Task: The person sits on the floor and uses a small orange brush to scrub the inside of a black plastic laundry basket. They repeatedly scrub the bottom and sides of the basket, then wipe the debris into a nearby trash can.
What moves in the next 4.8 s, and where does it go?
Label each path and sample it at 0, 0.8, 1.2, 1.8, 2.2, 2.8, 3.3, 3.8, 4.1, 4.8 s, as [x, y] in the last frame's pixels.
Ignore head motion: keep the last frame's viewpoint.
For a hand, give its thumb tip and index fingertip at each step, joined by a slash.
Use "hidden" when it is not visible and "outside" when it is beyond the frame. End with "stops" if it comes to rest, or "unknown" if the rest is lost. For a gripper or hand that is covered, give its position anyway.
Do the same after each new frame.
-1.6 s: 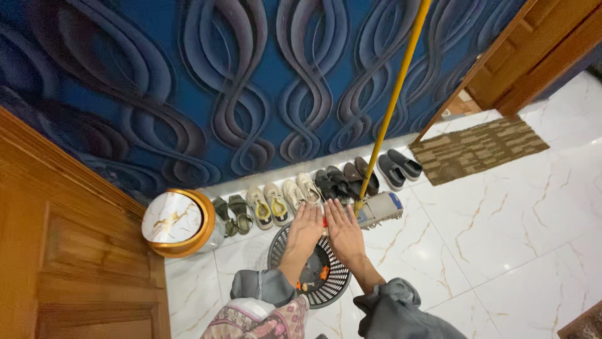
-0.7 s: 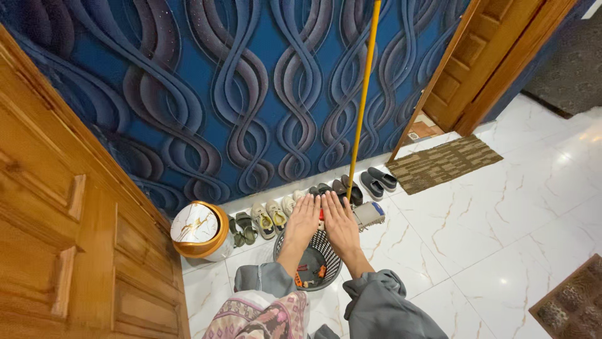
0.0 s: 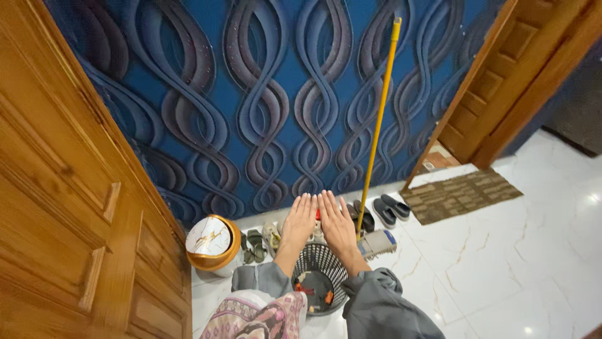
small red plastic piece: [318, 215] [281, 214] [255, 211] [245, 211] [241, 208] [240, 208] [241, 220] [225, 222] hidden hidden
white marble-patterned trash can swing lid: [208, 236] [208, 236] [208, 236] [208, 236] [208, 236] [208, 236] [213, 223] [207, 227] [215, 226] [206, 229]
left hand: [311, 217]/[313, 197] [276, 219]/[274, 198] [251, 217]/[249, 196] [240, 218]/[240, 198] [235, 217]/[236, 197] [235, 220]/[234, 204] [238, 230]/[235, 215] [233, 240]/[223, 225] [237, 240]/[233, 224] [238, 228]/[238, 207]
right hand: [324, 218]/[321, 195] [287, 217]/[279, 194] [260, 214]/[252, 190] [251, 213]/[245, 192] [250, 215]/[241, 194] [239, 217]/[235, 199] [240, 227]/[240, 215] [239, 233]/[236, 220] [242, 235]/[242, 218] [248, 229]/[252, 203]

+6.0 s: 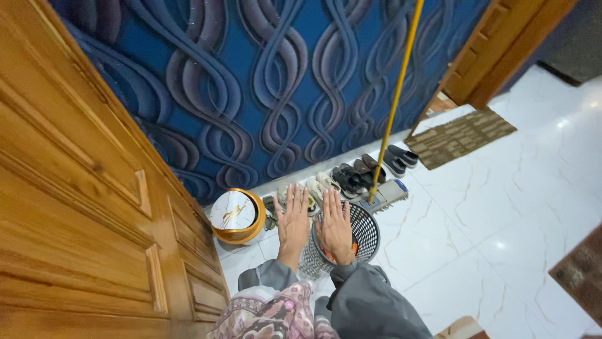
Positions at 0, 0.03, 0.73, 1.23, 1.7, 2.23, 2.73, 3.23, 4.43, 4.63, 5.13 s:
red toy truck body: hidden hidden hidden hidden hidden hidden hidden hidden [330, 254] [329, 253] [344, 241]
orange plastic toy ladder: hidden hidden hidden hidden hidden hidden hidden hidden [324, 252] [322, 252] [338, 243]
left hand: [307, 216]/[304, 188] [309, 219]/[306, 190] [355, 227]/[350, 198] [372, 231]/[370, 203] [368, 230]/[367, 202] [355, 223]/[357, 193] [352, 221]/[356, 190] [350, 230]/[345, 201] [337, 265]/[325, 246] [335, 262]/[322, 248] [338, 254]/[336, 234]
right hand: [315, 219]/[328, 191] [316, 219]/[329, 192] [357, 228]/[372, 200] [375, 230]/[389, 201] [373, 228]/[385, 201] [365, 216]/[375, 189] [367, 214]/[374, 188] [357, 220]/[361, 199] [346, 269]/[348, 253] [344, 269]/[349, 253] [350, 260]/[351, 243]

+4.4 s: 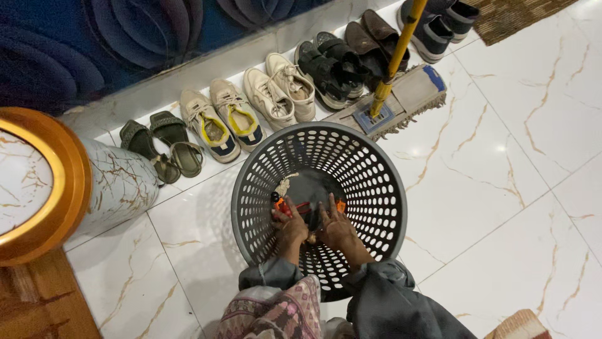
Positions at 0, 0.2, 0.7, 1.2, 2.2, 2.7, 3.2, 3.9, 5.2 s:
red toy truck body: [293, 207] [292, 206] [316, 186] [315, 186] [315, 192] [342, 181] [368, 207] outside outside
orange plastic toy ladder: [282, 206] [280, 206] [306, 190] [311, 193] [316, 207] [330, 205] [313, 197] stops
left hand: [306, 224]/[284, 196] [303, 220]/[279, 198] [306, 209]/[301, 176] [297, 201]/[306, 172] [306, 183]/[310, 159] [330, 166]/[334, 128] [334, 183]/[354, 108] [293, 283]/[310, 154] unknown
right hand: [320, 233]/[324, 204] [318, 233]/[325, 203] [326, 214]/[328, 187] [323, 202]/[334, 179] [321, 195]/[319, 183] [356, 179]/[360, 134] [395, 217]/[415, 125] unknown

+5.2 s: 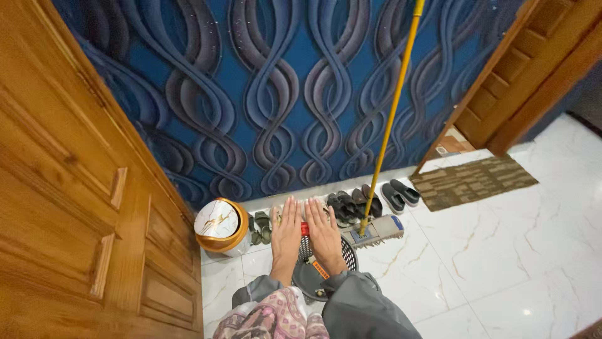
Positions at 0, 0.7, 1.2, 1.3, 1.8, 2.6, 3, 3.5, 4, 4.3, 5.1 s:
red toy truck body: [305, 229] [276, 213] [255, 209] [253, 207] [250, 200] [252, 214] hidden hidden hidden hidden hidden
white marble-patterned trash can swing lid: [217, 218] [217, 218] [217, 218] [217, 218] [217, 218] [229, 215] [228, 217] [223, 215] stops
left hand: [296, 224]/[298, 201] [268, 211]/[267, 190] [247, 210]/[248, 191] [245, 209]/[245, 191] [245, 212]/[245, 192] [252, 230]/[247, 214] [254, 229]/[248, 215] [248, 219]/[244, 198] [249, 207]/[249, 185] [255, 210]/[247, 183] [284, 217]/[279, 189]
right hand: [315, 229]/[308, 203] [283, 214]/[275, 195] [257, 214]/[254, 195] [253, 212]/[252, 193] [253, 203]/[251, 188] [257, 213]/[252, 205] [256, 222]/[254, 205] [254, 216]/[255, 193] [259, 213]/[264, 186] [254, 208]/[267, 186] [288, 218]/[301, 193]

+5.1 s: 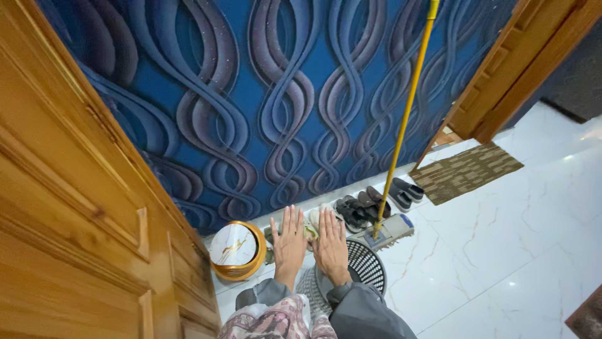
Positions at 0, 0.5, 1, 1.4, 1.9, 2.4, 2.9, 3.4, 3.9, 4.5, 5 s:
orange plastic toy ladder: [342, 272] [342, 272] [342, 272] [342, 272] [342, 272] [342, 272] [342, 272] [342, 272] [342, 272] [343, 268] [354, 263]
left hand: [307, 238]/[300, 210] [345, 247]/[335, 219] [364, 257]/[355, 229] [363, 263]/[358, 231] [354, 264]/[352, 231] [351, 267]/[352, 238] [339, 270]/[346, 248] [336, 281]/[344, 264] [335, 282]/[340, 267] [334, 281]/[340, 263] [343, 276]/[346, 255]
right hand: [312, 238]/[323, 212] [349, 248]/[361, 220] [365, 257]/[376, 228] [369, 261]/[380, 232] [376, 255]/[384, 228] [376, 259]/[382, 232] [366, 279]/[369, 258] [349, 290]/[352, 279] [348, 291]/[349, 283] [354, 286]/[349, 279] [359, 271]/[358, 256]

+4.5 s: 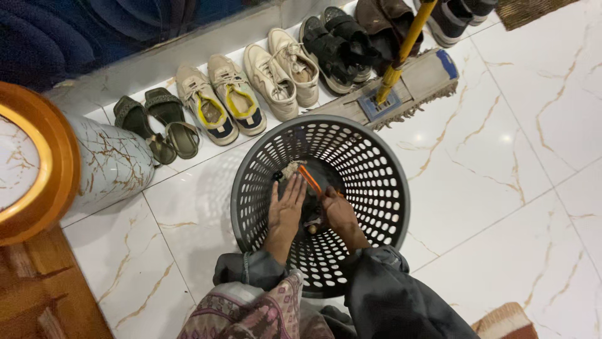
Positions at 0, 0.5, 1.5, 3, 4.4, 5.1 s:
orange plastic toy ladder: [311, 181] [328, 192] [355, 251] outside outside [103, 170]
left hand: [293, 209]/[304, 178] [307, 212]/[314, 170] [328, 244]/[331, 173] unknown
right hand: [328, 209]/[321, 198] [339, 215]/[338, 182] [414, 312]/[434, 216] unknown

